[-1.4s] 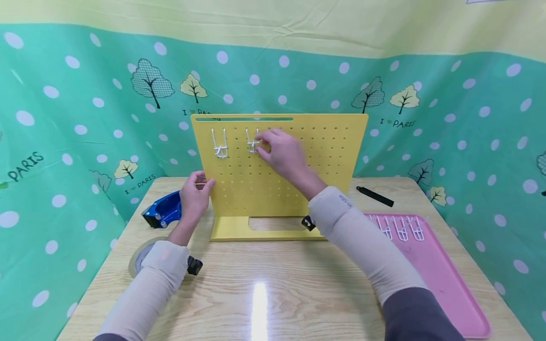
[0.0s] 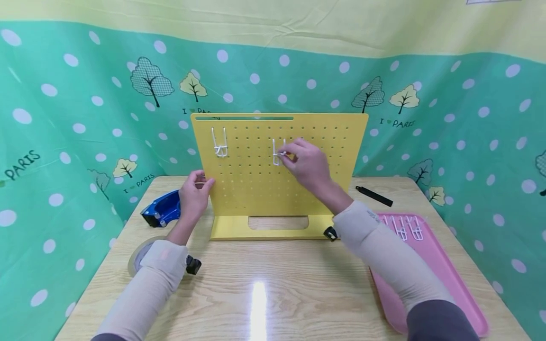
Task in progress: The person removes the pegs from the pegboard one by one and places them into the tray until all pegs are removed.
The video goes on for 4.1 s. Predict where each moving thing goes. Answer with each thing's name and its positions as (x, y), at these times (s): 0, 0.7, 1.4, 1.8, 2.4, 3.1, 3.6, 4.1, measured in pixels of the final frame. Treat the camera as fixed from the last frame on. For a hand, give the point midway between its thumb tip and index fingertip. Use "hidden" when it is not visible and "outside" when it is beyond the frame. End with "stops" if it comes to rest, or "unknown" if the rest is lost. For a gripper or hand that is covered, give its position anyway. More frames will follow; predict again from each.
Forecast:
white wire peg hook: (279, 153) (343, 178) (387, 226) (396, 248) (394, 253) stops
right hand: (275, 154) (341, 180) (389, 223) (394, 248) (392, 255) (395, 256) (404, 227) (375, 194)

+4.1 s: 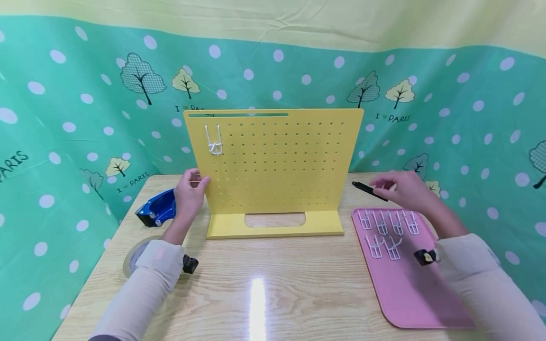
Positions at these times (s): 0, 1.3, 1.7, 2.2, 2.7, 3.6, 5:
white wire peg hook: (214, 143) (214, 143) (214, 143) (213, 143) (212, 142) (217, 144) (350, 183)
right hand: (371, 190) (230, 146) (208, 146) (208, 143) (206, 143) (211, 145) (349, 185)

